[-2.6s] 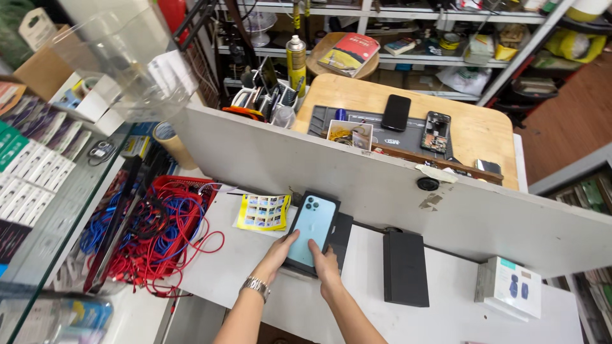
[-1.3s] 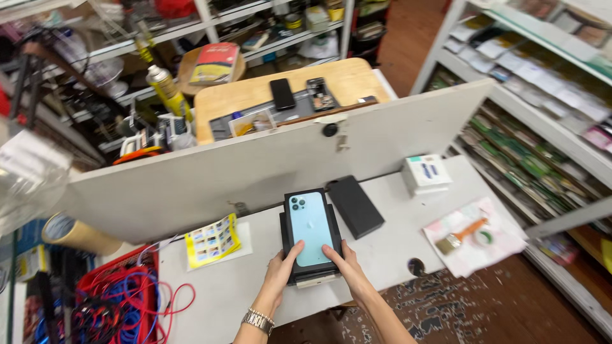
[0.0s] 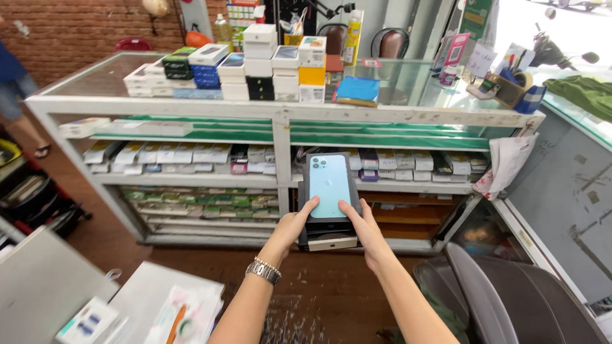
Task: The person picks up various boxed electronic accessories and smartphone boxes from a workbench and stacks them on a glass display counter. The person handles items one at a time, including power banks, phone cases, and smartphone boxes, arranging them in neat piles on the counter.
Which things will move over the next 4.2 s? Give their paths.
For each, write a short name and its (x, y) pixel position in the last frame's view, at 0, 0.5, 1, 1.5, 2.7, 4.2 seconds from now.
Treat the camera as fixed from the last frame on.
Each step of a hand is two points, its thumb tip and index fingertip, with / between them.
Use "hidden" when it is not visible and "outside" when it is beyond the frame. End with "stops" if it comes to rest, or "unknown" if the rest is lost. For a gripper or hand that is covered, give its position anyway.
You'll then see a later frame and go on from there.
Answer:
stack of black iPhone boxes with blue phone picture: (330, 196) (345, 105) (360, 70) (351, 66) stops
left hand: (316, 199)/(314, 219) (335, 105)/(334, 121) (353, 66)/(339, 77) (346, 70)/(332, 78) (295, 128)/(295, 131) outside
right hand: (343, 204)/(361, 199) (355, 106)/(370, 115) (370, 68)/(378, 79) (365, 63)/(363, 72) (303, 127)/(305, 126) outside

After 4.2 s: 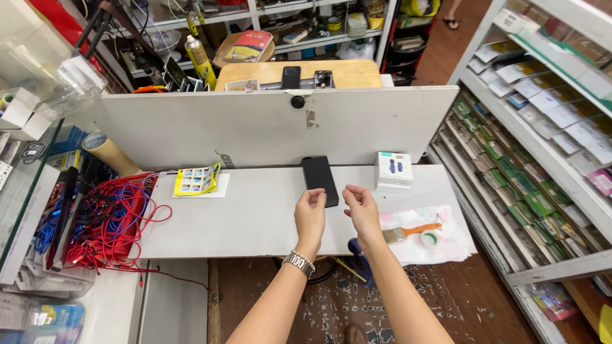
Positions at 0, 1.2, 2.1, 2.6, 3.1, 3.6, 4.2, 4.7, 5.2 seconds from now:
plain black box: (319, 180) (367, 173) (379, 173) (432, 201) outside outside outside outside outside
white accessory box with blue product picture: (394, 170) (394, 170) (393, 171) (459, 206) outside outside outside outside outside
left hand: (323, 193)/(323, 191) (364, 184)/(352, 180) (370, 165)/(374, 175) (425, 184)/(428, 199) outside outside outside outside outside
right hand: (345, 193)/(347, 190) (375, 175)/(372, 182) (394, 179)/(399, 182) (459, 215)/(467, 215) outside outside outside unknown

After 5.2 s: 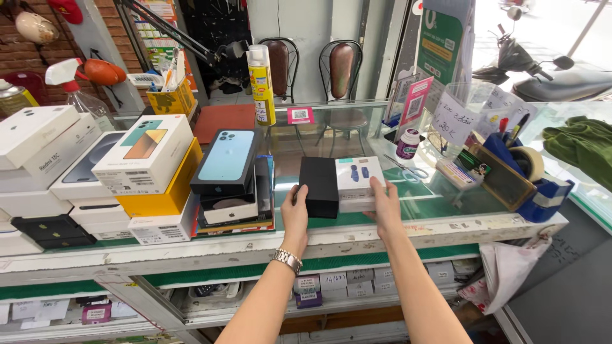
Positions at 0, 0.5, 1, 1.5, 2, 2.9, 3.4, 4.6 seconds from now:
plain black box: (318, 186) (290, 174) (277, 183) (277, 183) hidden hidden hidden hidden
white accessory box with blue product picture: (359, 181) (331, 172) (319, 175) (319, 175) hidden hidden hidden hidden
left hand: (304, 184)/(299, 182) (324, 206)/(316, 176) (313, 234)/(317, 226) outside outside unknown
right hand: (373, 178)/(382, 177) (342, 174)/(352, 170) (351, 211)/(359, 201) outside/(382, 334) outside unknown

